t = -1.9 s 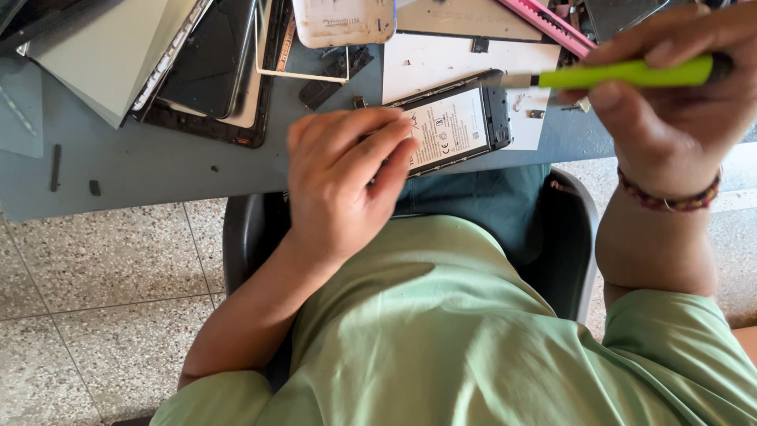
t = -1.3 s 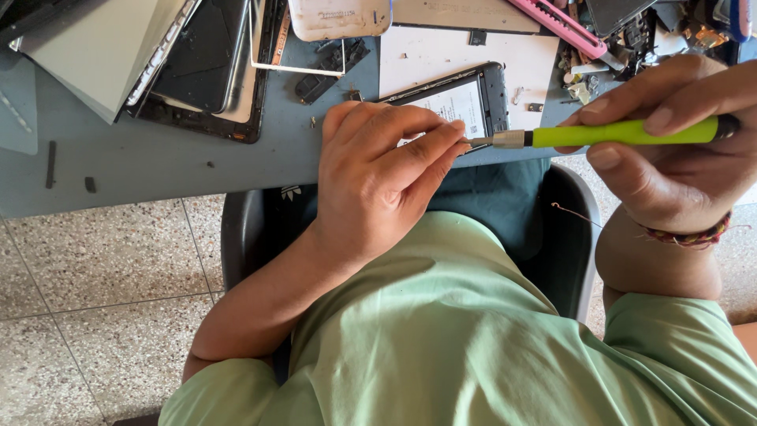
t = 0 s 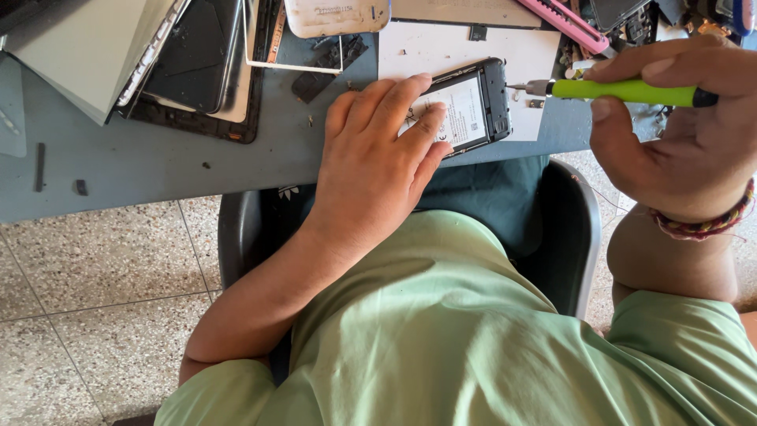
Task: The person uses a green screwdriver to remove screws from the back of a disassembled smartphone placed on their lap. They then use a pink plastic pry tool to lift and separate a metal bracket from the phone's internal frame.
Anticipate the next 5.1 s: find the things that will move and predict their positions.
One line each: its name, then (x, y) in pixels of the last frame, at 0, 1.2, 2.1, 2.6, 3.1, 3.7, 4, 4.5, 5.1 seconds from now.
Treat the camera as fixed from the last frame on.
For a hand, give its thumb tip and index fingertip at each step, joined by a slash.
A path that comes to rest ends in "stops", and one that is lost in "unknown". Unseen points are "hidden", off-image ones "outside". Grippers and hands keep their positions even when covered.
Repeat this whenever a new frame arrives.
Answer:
green screwdriver: (615, 91) (621, 77) (523, 117) (499, 108) (570, 55) (551, 66) (555, 71) (583, 48) (535, 65)
opened black smartphone with white battery: (435, 115) (436, 114) (430, 121) (432, 121) (432, 121) (430, 130) (427, 133) (438, 128) (453, 123)
left hand: (445, 149)/(437, 108) (446, 145)/(437, 107) (383, 143)/(374, 111) (373, 124)/(364, 113) (398, 99)/(386, 81) (404, 133)/(393, 103) (408, 185)/(392, 144) (410, 184)/(403, 158) (427, 175)/(417, 155)
right hand: (601, 105)/(664, 69) (608, 91)/(667, 56) (517, 125)/(578, 94) (502, 118)/(565, 84) (567, 69)/(627, 36) (552, 75)/(597, 43) (553, 77)/(607, 48) (587, 58)/(641, 31) (534, 68)/(586, 46)

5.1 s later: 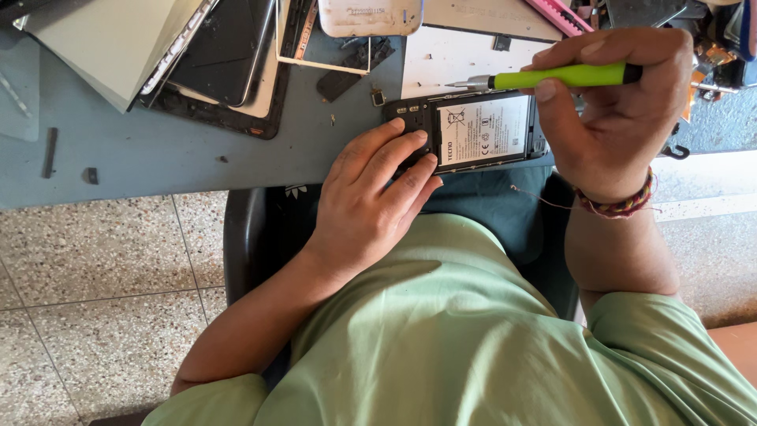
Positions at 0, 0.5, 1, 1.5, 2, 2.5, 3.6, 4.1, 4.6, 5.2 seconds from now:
green screwdriver: (549, 78) (532, 54) (546, 100) (536, 114) (527, 133) (561, 132) (617, 143) (619, 137) stops
left hand: (436, 180)/(429, 160) (433, 165)/(426, 148) (430, 133)/(422, 102) (428, 131)/(419, 121) (427, 134)/(418, 126) (430, 144)/(420, 111) (422, 142)/(419, 116) stops
right hand: (548, 81)/(600, 62) (537, 59)/(584, 43) (555, 101)/(614, 80) (542, 116)/(600, 97) (527, 143)/(581, 122) (563, 142)/(628, 117) (613, 148)/(664, 128) (615, 146)/(658, 120) (608, 149)/(646, 122) (614, 142)/(654, 110)

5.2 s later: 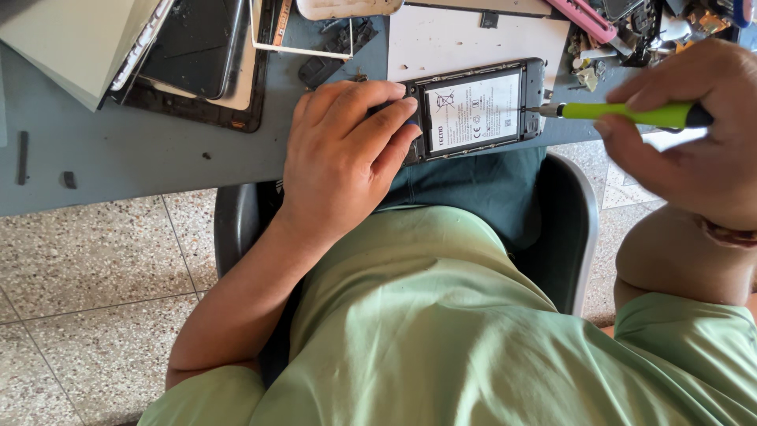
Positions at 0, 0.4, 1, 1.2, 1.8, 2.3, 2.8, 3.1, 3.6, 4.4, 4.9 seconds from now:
green screwdriver: (615, 112) (616, 108) (611, 109) (614, 108) (612, 112) (607, 113) (611, 110) (608, 108) (610, 107) (611, 113) (631, 111)
right hand: (608, 120)/(648, 83) (615, 122)/(647, 87) (603, 122)/(637, 87) (603, 122)/(643, 83) (599, 134)/(630, 88) (596, 134)/(635, 75) (600, 128)/(639, 66) (594, 128)/(632, 69) (596, 125)/(628, 64) (606, 121)/(629, 81) (622, 122)/(633, 90)

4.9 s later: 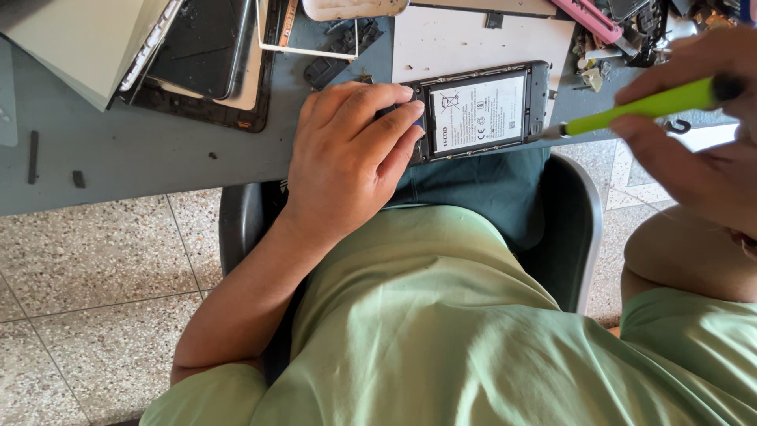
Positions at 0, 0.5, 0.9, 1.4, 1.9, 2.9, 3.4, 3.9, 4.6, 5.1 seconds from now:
green screwdriver: (636, 111) hidden hidden hidden (569, 70) (541, 72) (486, 79) (497, 72) (532, 61) (529, 63)
left hand: (416, 131)/(417, 106) (417, 130)/(417, 105) (417, 129)/(418, 105) (416, 130)/(419, 105) (420, 129)/(421, 107) (451, 206)/(464, 194) (455, 199)/(462, 188) (456, 196)/(459, 183) stops
right hand: (627, 122)/(638, 90) (536, 109)/(535, 80) (528, 106)/(526, 85) (529, 104)/(528, 87) (539, 95)/(551, 62) (590, 65)/(643, 31) (512, 83)/(563, 69) (527, 77)/(576, 65) (567, 65)/(617, 57) (563, 60)/(612, 54)

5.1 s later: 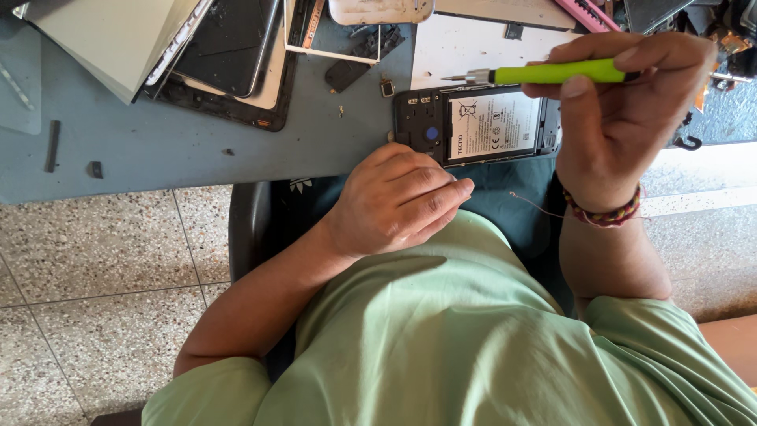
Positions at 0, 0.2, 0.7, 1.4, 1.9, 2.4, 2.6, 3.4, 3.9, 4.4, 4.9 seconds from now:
green screwdriver: (544, 75) (530, 72) (553, 97) (593, 73) (585, 70) (564, 92) (555, 104) (555, 113) (554, 114) (574, 119) (648, 143)
left hand: (463, 202)/(470, 185) (463, 201)/(470, 184) (438, 152)/(426, 116) (425, 110)/(422, 90) (430, 78)/(426, 56) (448, 114)/(444, 85) (452, 124)/(448, 101) (453, 126)/(438, 113) (455, 126)/(437, 114) (453, 134)/(443, 95) (445, 126)/(440, 99)
right hand: (578, 73)/(627, 69) (568, 77)/(615, 70) (612, 88)/(646, 70) (629, 79)/(678, 67) (615, 76)/(666, 76) (623, 96)/(664, 78) (610, 107)/(643, 93) (603, 117)/(651, 106) (597, 119)/(646, 108) (628, 128)/(678, 114) (686, 152)/(725, 141)

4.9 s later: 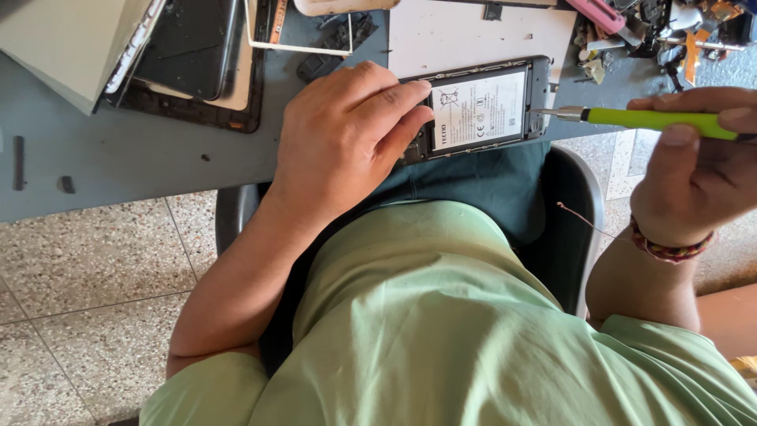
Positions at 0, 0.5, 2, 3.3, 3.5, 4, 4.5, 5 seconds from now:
green screwdriver: (641, 120) (630, 117) (615, 120) (626, 111) (629, 114) (670, 140) (708, 135) (627, 151)
opened black smartphone with white battery: (466, 111) (466, 111) (465, 111) (466, 110) (466, 110) (462, 112) (450, 111) (438, 117)
left hand: (430, 115)/(422, 87) (427, 111)/(421, 90) (429, 112)/(422, 91) (426, 108)/(420, 88) (425, 107)/(420, 87) (416, 108)/(413, 91) (479, 159)/(486, 121) (489, 168)/(506, 111)
right hand: (680, 126)/(720, 113) (669, 121)/(709, 116) (614, 128)/(652, 106) (615, 123)/(663, 88) (621, 124)/(669, 92) (685, 149)/(714, 119) (746, 140)/(734, 148) (615, 153)/(634, 138)

